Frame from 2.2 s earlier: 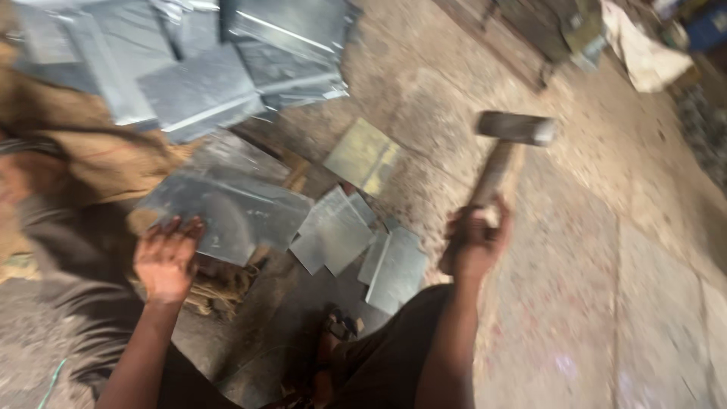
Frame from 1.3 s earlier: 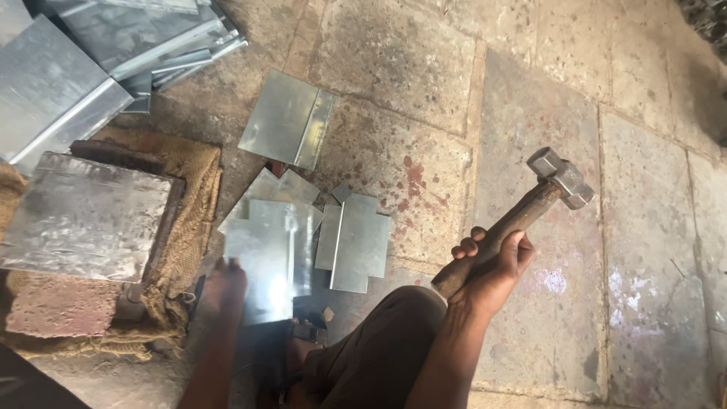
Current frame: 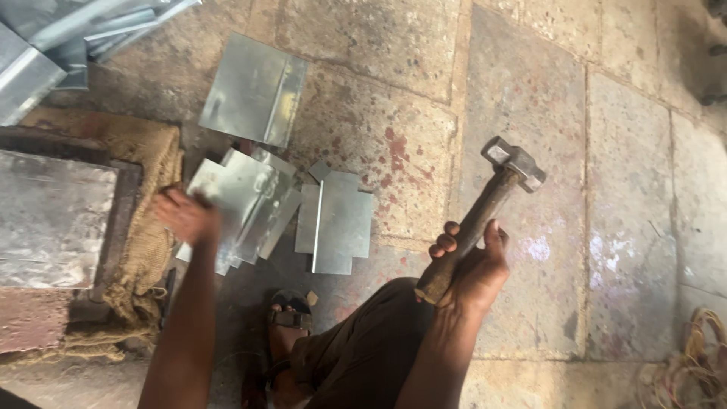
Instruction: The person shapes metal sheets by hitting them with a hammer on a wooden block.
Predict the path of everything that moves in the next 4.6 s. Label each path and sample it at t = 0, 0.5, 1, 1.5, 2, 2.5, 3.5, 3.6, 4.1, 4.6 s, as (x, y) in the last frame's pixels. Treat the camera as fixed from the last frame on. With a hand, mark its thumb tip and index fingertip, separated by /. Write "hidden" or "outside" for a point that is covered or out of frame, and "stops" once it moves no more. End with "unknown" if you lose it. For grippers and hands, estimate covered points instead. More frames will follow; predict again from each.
wooden-handled hammer: (488, 204) (476, 200) (499, 220) (457, 203) (287, 186) (181, 227) (212, 243) (270, 250) (149, 251) (165, 231)
notched galvanized metal sheet: (336, 223) (342, 222) (315, 234) (66, 280) (82, 287) (122, 295) (108, 333) (108, 337) (114, 336) (103, 331)
left hand: (193, 183)/(165, 186) (341, 256)/(330, 261) (268, 279)/(270, 269) (88, 309)/(94, 313) (207, 333)/(186, 294) (86, 312)/(67, 315) (76, 336)/(51, 348) (73, 337)/(51, 348) (75, 335)/(49, 348) (62, 330)/(33, 347)
right hand: (498, 224)/(490, 222) (482, 218)/(476, 217) (494, 231)/(497, 235) (441, 213)/(455, 213) (275, 242)/(300, 203) (194, 265)/(203, 264) (172, 323)/(163, 315) (180, 314)/(172, 306) (152, 322)/(155, 287) (190, 258)/(210, 267)

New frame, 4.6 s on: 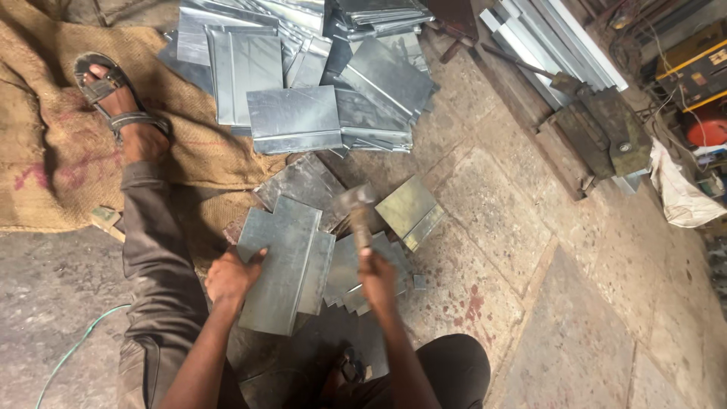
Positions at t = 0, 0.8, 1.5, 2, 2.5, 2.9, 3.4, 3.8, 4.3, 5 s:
wooden-handled hammer: (361, 231) (450, 222) (495, 220) (402, 212) (336, 224) (389, 223) (340, 213) (340, 215) (579, 284) (464, 241)
notched galvanized metal sheet: (284, 265) (290, 260) (293, 249) (288, 246) (285, 240) (291, 244) (287, 245) (289, 249) (279, 198) (280, 185)
left hand: (266, 250)/(234, 252) (274, 247)/(240, 258) (275, 236)/(244, 244) (273, 233)/(241, 245) (274, 234)/(243, 243) (274, 233)/(243, 246) (272, 236)/(239, 243) (272, 234)/(238, 241) (258, 192)/(234, 207) (256, 180)/(241, 196)
right hand: (366, 251)/(361, 266) (417, 254)/(401, 255) (439, 245)/(427, 241) (394, 239)/(386, 241) (336, 250)/(342, 259) (380, 251)/(367, 248) (345, 233)/(345, 245) (347, 231)/(350, 238) (505, 291)/(501, 257) (412, 283)/(403, 284)

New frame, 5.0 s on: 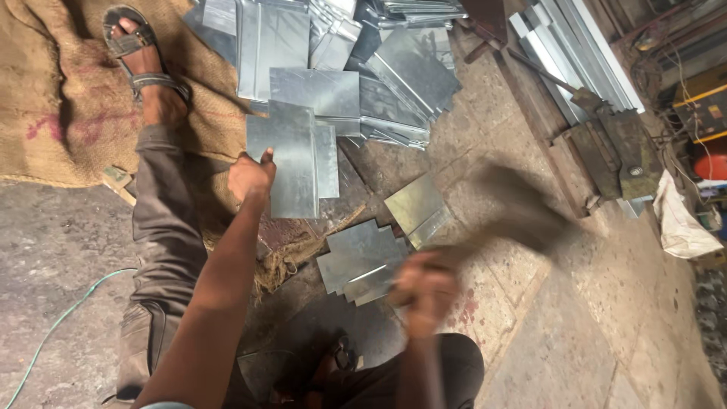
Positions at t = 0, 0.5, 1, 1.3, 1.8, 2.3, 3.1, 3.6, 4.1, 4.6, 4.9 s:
wooden-handled hammer: (483, 236) (351, 233) (361, 233) (424, 209) (350, 221) (335, 237) (394, 222) (333, 218) (430, 229) (433, 213) (336, 221)
right hand: (426, 272)/(416, 271) (350, 262)/(347, 272) (356, 250)/(362, 233) (416, 251)/(401, 241) (349, 247)/(345, 258) (335, 255)/(333, 254) (391, 256)/(378, 251) (330, 245)/(331, 249) (377, 234)/(367, 228) (409, 255)/(395, 246) (342, 244)/(340, 251)

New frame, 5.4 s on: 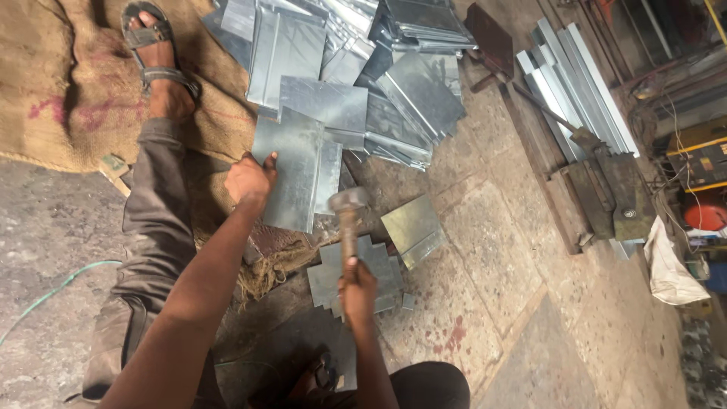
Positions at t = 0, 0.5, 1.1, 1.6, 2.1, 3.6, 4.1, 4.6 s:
wooden-handled hammer: (348, 233) (353, 230) (351, 239) (362, 240) (345, 256) (357, 220) (372, 227) (445, 237)
notched galvanized metal sheet: (295, 169) (296, 163) (293, 155) (297, 161) (299, 164) (285, 247) (288, 228) (319, 188)
left hand: (275, 156)/(251, 164) (275, 148)/(250, 158) (271, 144)/(248, 159) (276, 149)/(251, 162) (279, 150)/(256, 163) (266, 230)/(235, 232) (267, 212)/(242, 214) (278, 200)/(299, 196)
right hand: (353, 258)/(341, 274) (361, 260)/(349, 265) (355, 273)/(349, 285) (361, 271)/(350, 280) (349, 281)/(334, 293) (356, 247)/(348, 256) (377, 251)/(365, 263) (439, 258)/(420, 260)

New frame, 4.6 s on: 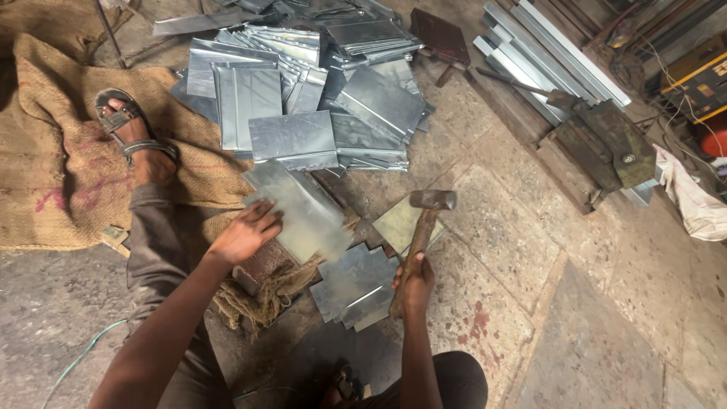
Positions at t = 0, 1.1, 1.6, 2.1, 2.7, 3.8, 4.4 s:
wooden-handled hammer: (423, 233) (351, 239) (362, 239) (355, 235) (320, 250) (325, 260) (367, 232)
notched galvanized metal sheet: (298, 211) (271, 196) (274, 199) (270, 187) (271, 190) (271, 198) (278, 267)
left hand: (261, 230)/(280, 222) (262, 191)/(224, 196) (265, 193)/(226, 197) (261, 181)/(223, 186) (262, 184)/(225, 192) (258, 189)/(225, 196) (268, 252)/(226, 251)
right hand: (420, 254)/(404, 259) (334, 261)/(362, 237) (346, 260)/(364, 246) (339, 262)/(361, 236) (319, 270)/(331, 247) (322, 276)/(333, 251) (349, 250)/(361, 239)

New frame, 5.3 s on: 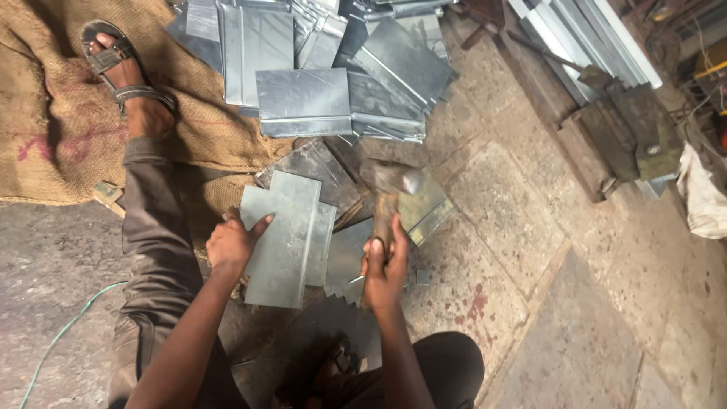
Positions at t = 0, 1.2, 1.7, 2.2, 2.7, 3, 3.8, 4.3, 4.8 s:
wooden-handled hammer: (385, 210) (330, 221) (341, 216) (337, 211) (329, 214) (363, 207) (342, 219) (359, 219) (349, 219)
notched galvanized metal sheet: (285, 237) (281, 235) (284, 237) (281, 246) (280, 252) (283, 251) (282, 246) (281, 240) (283, 210)
left hand: (274, 218)/(234, 213) (269, 213)/(236, 219) (269, 217)/(234, 226) (269, 224)/(234, 233) (267, 231)/(233, 243) (270, 231)/(235, 241) (268, 227)/(233, 234) (271, 221)/(238, 232) (267, 191)/(239, 203)
right hand: (373, 242)/(393, 218) (328, 243)/(339, 221) (333, 241)/(344, 219) (332, 230)/(344, 204) (331, 236)/(340, 212) (358, 245)/(369, 220) (342, 248)/(350, 226) (357, 251)/(364, 231) (348, 242)/(355, 221)

